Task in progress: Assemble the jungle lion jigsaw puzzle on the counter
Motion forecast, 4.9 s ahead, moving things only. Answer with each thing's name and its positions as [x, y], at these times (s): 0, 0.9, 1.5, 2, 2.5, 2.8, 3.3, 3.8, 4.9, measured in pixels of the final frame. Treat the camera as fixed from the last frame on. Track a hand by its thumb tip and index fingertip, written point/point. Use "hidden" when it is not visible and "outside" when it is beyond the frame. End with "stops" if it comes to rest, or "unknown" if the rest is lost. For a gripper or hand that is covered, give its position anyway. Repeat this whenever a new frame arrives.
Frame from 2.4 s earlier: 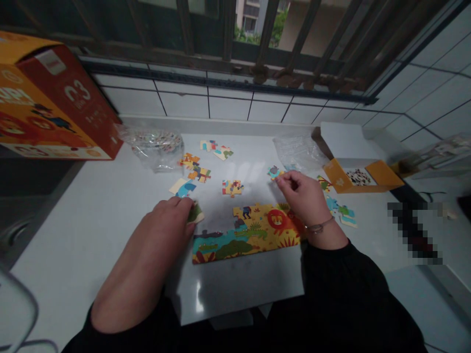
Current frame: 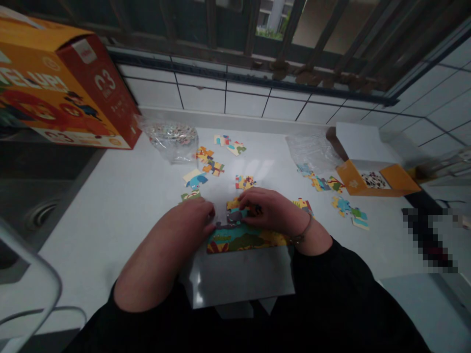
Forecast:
grey, teal and yellow hippo puzzle piece: [235, 211] [239, 212] [254, 212] [269, 213] [269, 213] [269, 213] [269, 213] hidden hidden
yellow puzzle piece with teal and green patches: [319, 183] [319, 183] [319, 183] [319, 179] [318, 183] [319, 185] [240, 205] [228, 214] hidden
right hand: [245, 219]/[240, 213] [240, 223]/[241, 218] [249, 225]/[245, 226] [325, 187]/[317, 171] [318, 189]/[315, 182] [319, 191]/[315, 177] [244, 209]/[240, 194] [230, 216]/[225, 208] [248, 194]/[241, 179]

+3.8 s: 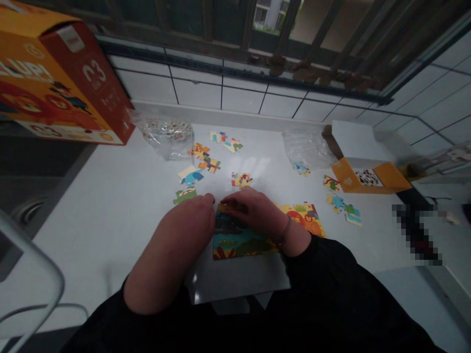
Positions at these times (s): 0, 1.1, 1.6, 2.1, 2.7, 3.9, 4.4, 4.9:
yellow and red explorer puzzle piece: [241, 179] [237, 180] [273, 187] [275, 186] [261, 192] [252, 199] stops
orange and yellow patterned puzzle piece: [199, 151] [199, 151] [199, 151] [199, 151] [199, 151] [199, 151] [206, 153] [211, 155]
left hand: [209, 207]/[211, 211] [247, 238]/[249, 228] [254, 255]/[261, 232] [255, 253]/[263, 234] [254, 255]/[262, 235] [256, 251]/[263, 237] unknown
right hand: [225, 213]/[221, 205] [243, 191]/[237, 176] [266, 191]/[272, 185] [269, 193]/[273, 181] [256, 192]/[255, 187] [239, 183]/[240, 184] unknown

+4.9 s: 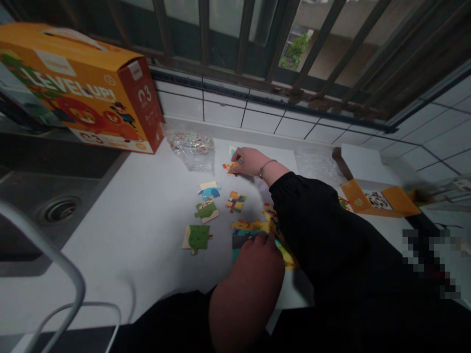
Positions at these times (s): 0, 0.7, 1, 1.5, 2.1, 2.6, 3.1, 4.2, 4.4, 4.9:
orange and yellow patterned puzzle piece: [231, 168] [264, 185] [261, 205] [258, 210] [259, 214] [262, 214] [276, 211] stops
orange and purple-grey puzzle piece: [235, 202] [235, 202] [236, 196] [235, 203] [231, 207] [233, 206] [246, 206] [255, 201] [258, 203] [269, 197]
left hand: [288, 275]/[287, 254] [265, 256]/[275, 257] [237, 213]/[243, 211] [232, 208]/[239, 201] [229, 214]/[232, 205] [230, 214]/[231, 208] [245, 199]/[236, 201] [247, 206]/[249, 194] [249, 199]/[249, 192] [255, 193]/[244, 186]
right hand: [232, 173]/[233, 164] [259, 184]/[259, 179] [255, 206]/[257, 203] [254, 209]/[253, 206] [259, 219]/[255, 213] [261, 218]/[257, 214] [260, 214]/[256, 208] [254, 206]/[261, 206] [255, 208]/[257, 196] [258, 200]/[260, 205]

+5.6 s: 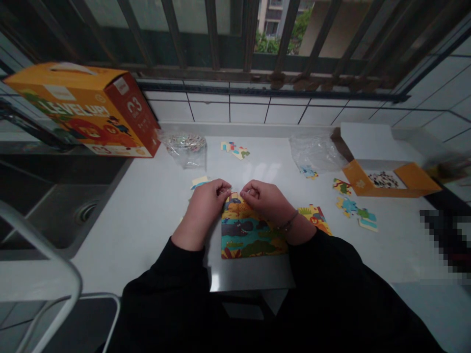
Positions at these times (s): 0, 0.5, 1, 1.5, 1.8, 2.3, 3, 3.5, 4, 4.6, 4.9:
orange and purple-grey puzzle piece: [234, 203] [236, 203] [238, 193] stops
light blue elephant face puzzle piece: [309, 172] [309, 172] [309, 172] [309, 172] [309, 172] [309, 172] [296, 183] [291, 185] [289, 183] [296, 180] [285, 177]
blue puzzle piece with cream edge: [199, 182] [199, 182] [199, 182] [199, 182] [199, 182] [199, 182] [199, 182] [199, 182] [200, 185] [199, 182] [216, 184]
left hand: [228, 193]/[231, 191] [232, 204]/[231, 202] [234, 208]/[234, 213] [221, 201]/[224, 208] [224, 200]/[221, 207] [227, 203]/[223, 211] [227, 207]/[225, 210] [227, 208]/[225, 212] [194, 195]/[190, 186] [199, 186]/[197, 174] [215, 181]/[208, 176]
right hand: [241, 195]/[244, 197] [242, 195]/[244, 198] [272, 243]/[269, 235] [303, 245]/[304, 236] [329, 213]/[328, 212] [322, 181]/[326, 183] [295, 190]/[299, 180] [290, 181]/[296, 177] [290, 178]/[296, 177] [297, 174]/[302, 174] [291, 176]/[292, 173]

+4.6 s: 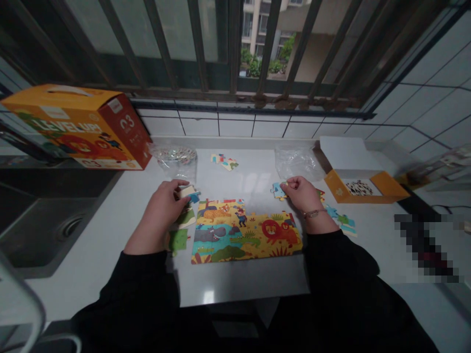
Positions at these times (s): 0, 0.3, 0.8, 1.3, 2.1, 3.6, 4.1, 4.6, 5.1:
light blue elephant face puzzle piece: [280, 190] [270, 188] [266, 187] [266, 187] [266, 187] [258, 187] [266, 191] [269, 198] [266, 205]
blue puzzle piece with cream edge: [189, 194] [205, 196] [235, 222] [231, 223] [233, 230] stops
light blue and yellow puzzle piece: [332, 213] [332, 213] [329, 210] [321, 206] [251, 200] stops
left hand: [189, 198]/[188, 186] [203, 193]/[197, 188] [227, 216]/[230, 217] [224, 216]/[229, 215] [229, 232]/[232, 227] stops
right hand: [282, 184]/[288, 185] [277, 186]/[278, 183] [327, 214]/[332, 208] [319, 210]/[322, 207] [249, 203]/[245, 200] [260, 193]/[258, 195] [267, 198]/[262, 189] [271, 207]/[266, 196] [270, 216]/[263, 212]

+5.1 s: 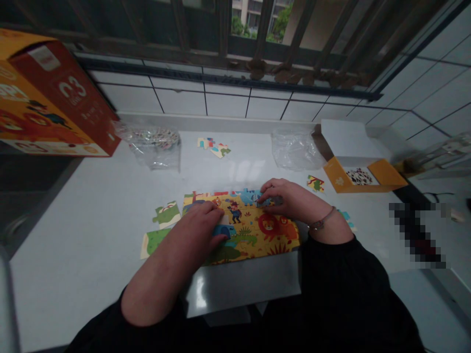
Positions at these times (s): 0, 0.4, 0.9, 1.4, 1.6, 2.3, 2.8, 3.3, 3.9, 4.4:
blue puzzle piece with cream edge: [222, 230] [222, 231] [219, 234] [232, 230] stops
yellow puzzle piece with tree branch: [316, 183] [316, 183] [316, 183] [316, 183] [316, 183] [315, 182] [283, 186] [282, 192] [278, 196] [278, 196]
green and teal puzzle piece with cream edge: [347, 220] [347, 220] [347, 220] [347, 220] [347, 220] [347, 220] [347, 220] [347, 220] [344, 217] [305, 195]
left hand: [221, 235]/[223, 223] [220, 235]/[222, 224] [210, 241]/[214, 225] [221, 236]/[233, 218] stops
right hand: [266, 209]/[258, 206] [263, 206]/[256, 206] [300, 165]/[296, 163] [237, 223]/[233, 214] [246, 212]/[242, 210] [307, 185]/[313, 188] [273, 189]/[277, 186] [276, 193]/[280, 189] [338, 221]/[347, 220] [305, 194]/[311, 195]

